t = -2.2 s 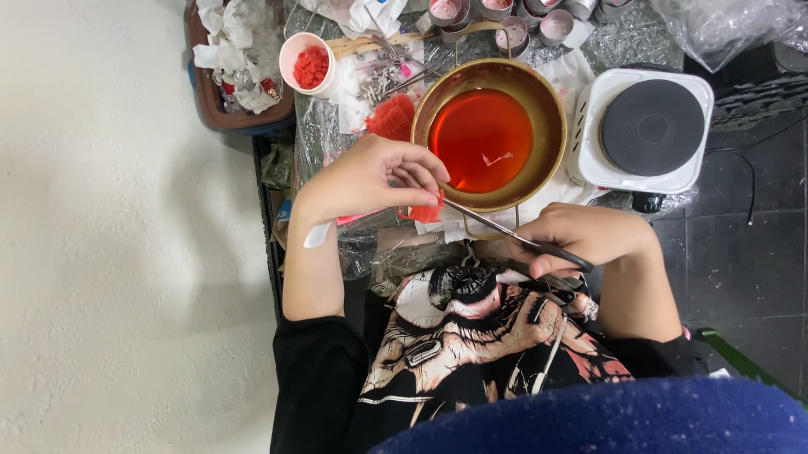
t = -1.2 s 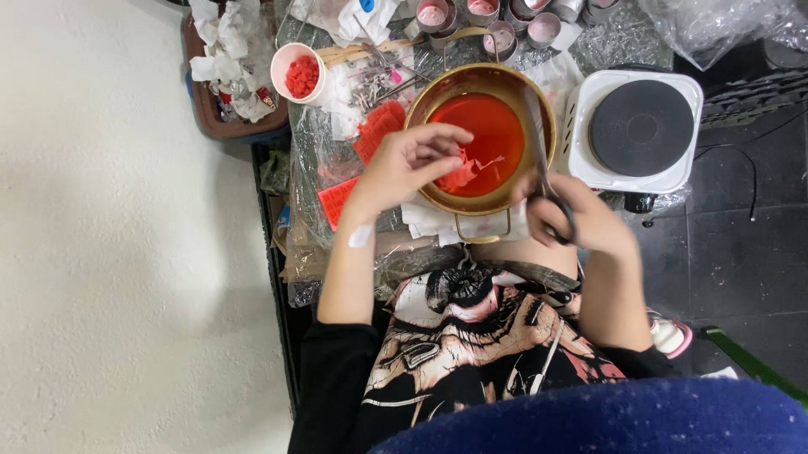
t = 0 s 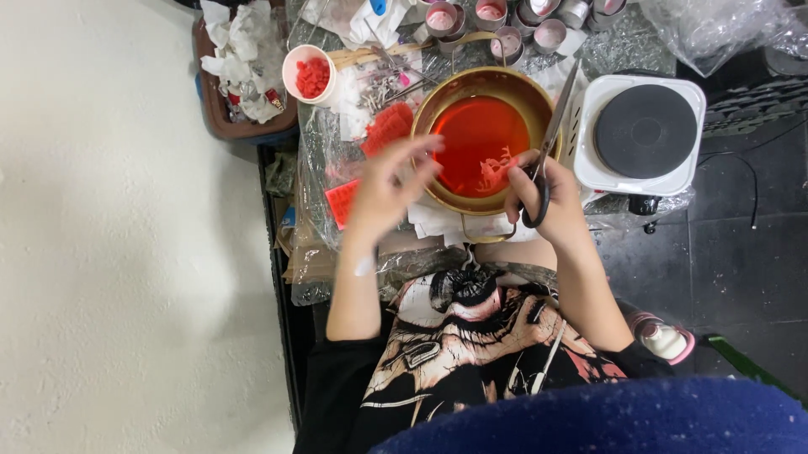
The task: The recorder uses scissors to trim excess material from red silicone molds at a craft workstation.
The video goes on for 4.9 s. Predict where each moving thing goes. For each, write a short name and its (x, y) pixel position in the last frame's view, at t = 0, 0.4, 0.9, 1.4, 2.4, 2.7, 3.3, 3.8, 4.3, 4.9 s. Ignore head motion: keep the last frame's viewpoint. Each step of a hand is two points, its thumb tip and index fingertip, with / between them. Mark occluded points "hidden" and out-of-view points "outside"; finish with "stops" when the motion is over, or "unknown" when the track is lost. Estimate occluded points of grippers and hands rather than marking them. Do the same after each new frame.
black-handled metal scissors: (547, 151) (545, 154) (536, 153) (511, 200) (489, 214) (494, 207) (495, 217) (496, 215) (509, 215) (504, 242)
ragged red molded piece: (496, 170) (488, 175) (479, 182) (461, 148) (476, 145) (483, 147) (475, 154) (478, 154) (459, 148) (455, 175)
left hand: (440, 170)/(440, 139) (472, 189)/(467, 179) (471, 177)/(477, 142) (450, 157)/(443, 135) (466, 160)/(453, 143) (474, 164)/(464, 145) (465, 160)/(466, 141) (469, 162)/(468, 143) (459, 152)/(462, 124) (452, 176)/(444, 154)
right hand: (514, 171)/(511, 170) (512, 173)/(507, 174) (502, 179)/(502, 186) (494, 242)/(489, 224) (471, 247)/(478, 238) (479, 241)/(481, 237) (489, 251)/(490, 250) (480, 249)/(493, 248) (510, 257)/(505, 251) (491, 270)/(510, 275)

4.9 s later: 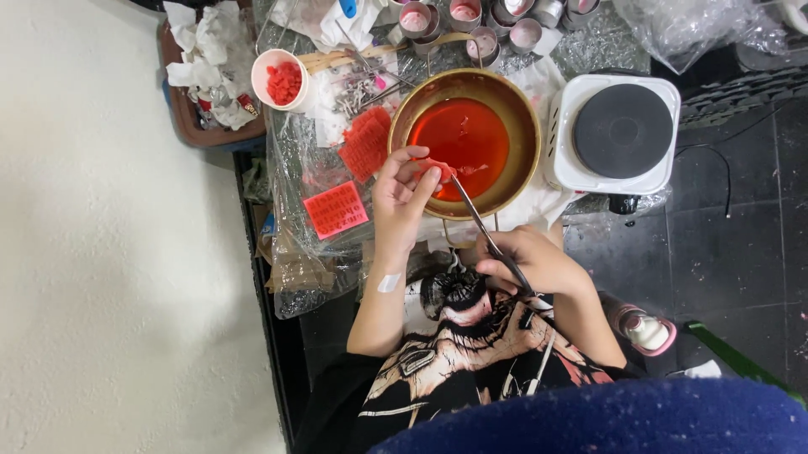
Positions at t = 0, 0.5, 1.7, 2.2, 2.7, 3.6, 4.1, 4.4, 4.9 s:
black-handled metal scissors: (487, 237) (489, 236) (487, 238) (487, 237) (493, 241) (496, 249) (499, 253) (501, 260) (503, 243)
ragged red molded piece: (437, 170) (446, 170) (445, 176) (453, 177) (450, 184) (448, 195) (447, 200) (455, 200) (466, 181)
left hand: (434, 172)/(425, 149) (444, 171)/(435, 150) (444, 177)/(437, 155) (448, 182)/(444, 167) (447, 186)/(447, 167) (447, 192)/(452, 177) (449, 199)/(457, 181) (457, 205)/(464, 174) (449, 201)/(439, 175)
right hand: (476, 266)/(494, 270) (496, 275)/(502, 272) (487, 277)/(499, 274) (486, 277)/(493, 273) (498, 283)/(502, 280) (509, 295)/(510, 284) (509, 300)/(517, 287) (510, 306)/(517, 291) (503, 289)/(514, 277)

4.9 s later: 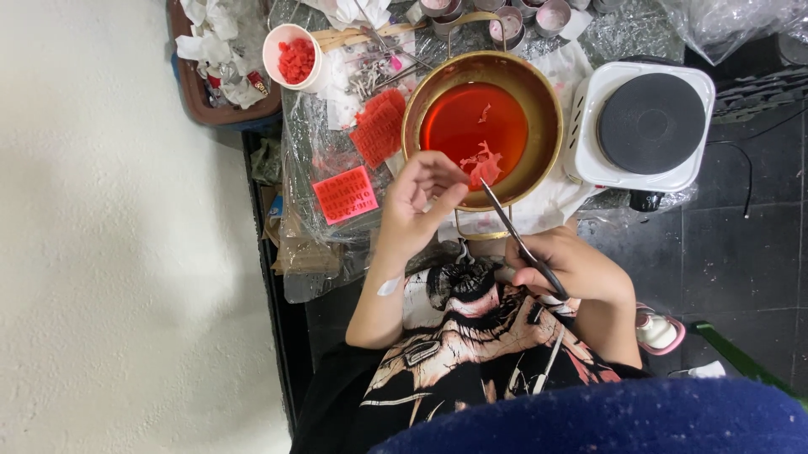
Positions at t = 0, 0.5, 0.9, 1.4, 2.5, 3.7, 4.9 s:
black-handled metal scissors: (516, 236) (509, 236) (510, 234) (515, 246) (511, 236) (553, 149) (541, 157)
ragged red molded piece: (481, 169) (480, 170) (483, 170) (486, 201) (486, 180) (502, 168) (481, 174)
left hand: (462, 190)/(453, 163) (467, 188)/(463, 172) (467, 190)/(466, 172) (462, 197)/(472, 186) (465, 190)/(468, 173) (370, 108)/(356, 75) (475, 192)/(462, 186)
right hand: (515, 283)/(526, 270) (506, 286)/(515, 270) (510, 284)/(515, 271) (519, 297)/(532, 276) (506, 280)/(518, 265) (514, 172)/(513, 172) (494, 189)/(492, 183)

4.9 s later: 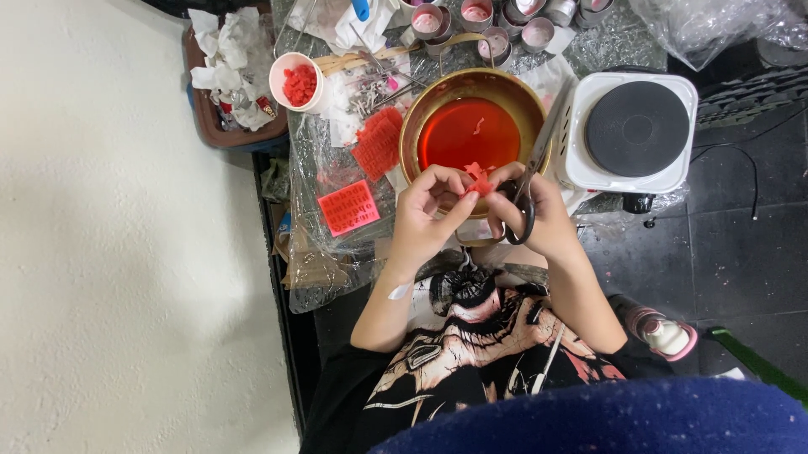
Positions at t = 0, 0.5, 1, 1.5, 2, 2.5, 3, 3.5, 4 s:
black-handled metal scissors: (534, 164) (534, 165) (533, 169) (508, 212) (478, 231) (483, 222) (483, 222) (483, 225) (480, 230)
ragged red molded piece: (477, 182) (477, 186) (482, 196) (457, 186) (458, 180) (469, 179) (472, 183) (466, 183) (459, 183)
left hand: (472, 199)/(459, 193) (476, 202)/(463, 166) (477, 207)/(474, 185) (453, 192)/(442, 178) (450, 186)/(438, 177) (463, 188)/(457, 175) (467, 193)/(461, 180) (462, 189)/(460, 176) (453, 185)/(454, 172)
right hand: (491, 196)/(489, 190) (500, 190)/(495, 195) (497, 193)/(496, 200) (489, 257)/(492, 238) (466, 271)/(470, 253) (480, 271)/(467, 248) (470, 264)/(470, 248) (469, 269)/(477, 257) (465, 271)/(475, 260)

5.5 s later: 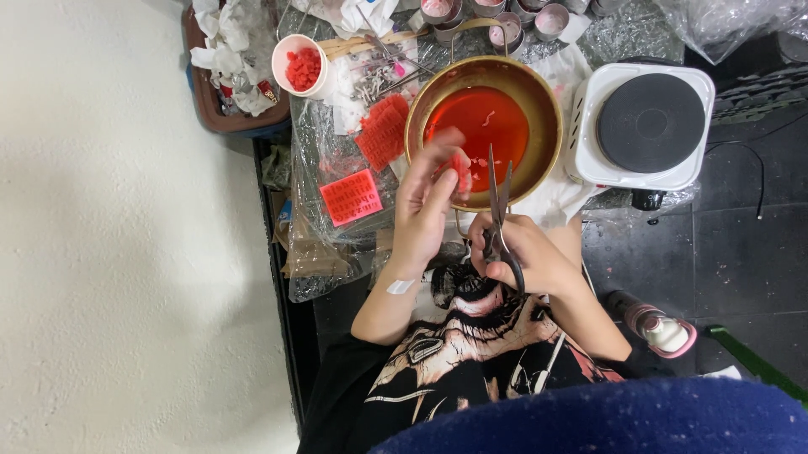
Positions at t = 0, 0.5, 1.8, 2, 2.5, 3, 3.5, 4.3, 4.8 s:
ragged red molded piece: (461, 173) (457, 169) (489, 182) (480, 177) (461, 175) (460, 177) (460, 176) (464, 175) (468, 179)
left hand: (448, 177)/(438, 136) (445, 174)/(439, 162) (474, 195)/(469, 180) (474, 188)/(470, 171) (453, 180)/(446, 146) (454, 183)/(450, 157) (454, 180)/(447, 157) (456, 182)/(448, 151) (460, 187)/(447, 149)
right hand: (492, 274)/(484, 247) (500, 286)/(484, 268) (467, 273)/(485, 254) (470, 264)/(490, 254) (479, 278)/(496, 260) (479, 283)/(493, 261) (481, 285)/(494, 263) (488, 283)/(491, 263) (493, 287)/(497, 267)

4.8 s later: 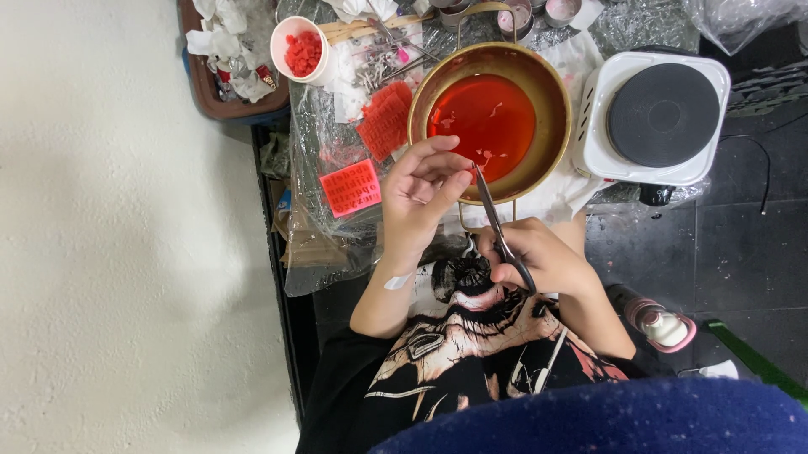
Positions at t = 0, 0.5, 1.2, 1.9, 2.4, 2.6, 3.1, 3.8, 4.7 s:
black-handled metal scissors: (497, 228) (502, 224) (504, 238) (502, 237) (503, 239) (503, 239) (500, 234) (417, 198) (351, 150)
ragged red molded piece: (471, 170) (473, 174) (468, 169) (470, 173) (469, 174) (468, 175) (461, 175) (356, 148) (307, 96)
left hand: (463, 179)/(451, 140) (462, 179)/(452, 141) (458, 177)/(445, 138) (460, 183)/(452, 148) (458, 183)/(451, 145) (458, 184)/(453, 146) (454, 185)/(450, 150) (343, 157)/(343, 132) (300, 104)/(300, 90)
right hand: (495, 281)/(499, 261) (491, 272)/(500, 257) (487, 279)/(507, 257) (491, 281)/(504, 261) (492, 287)/(509, 263) (489, 281)/(505, 261) (482, 274)/(493, 245) (409, 239)/(441, 215) (327, 170)/(380, 175)

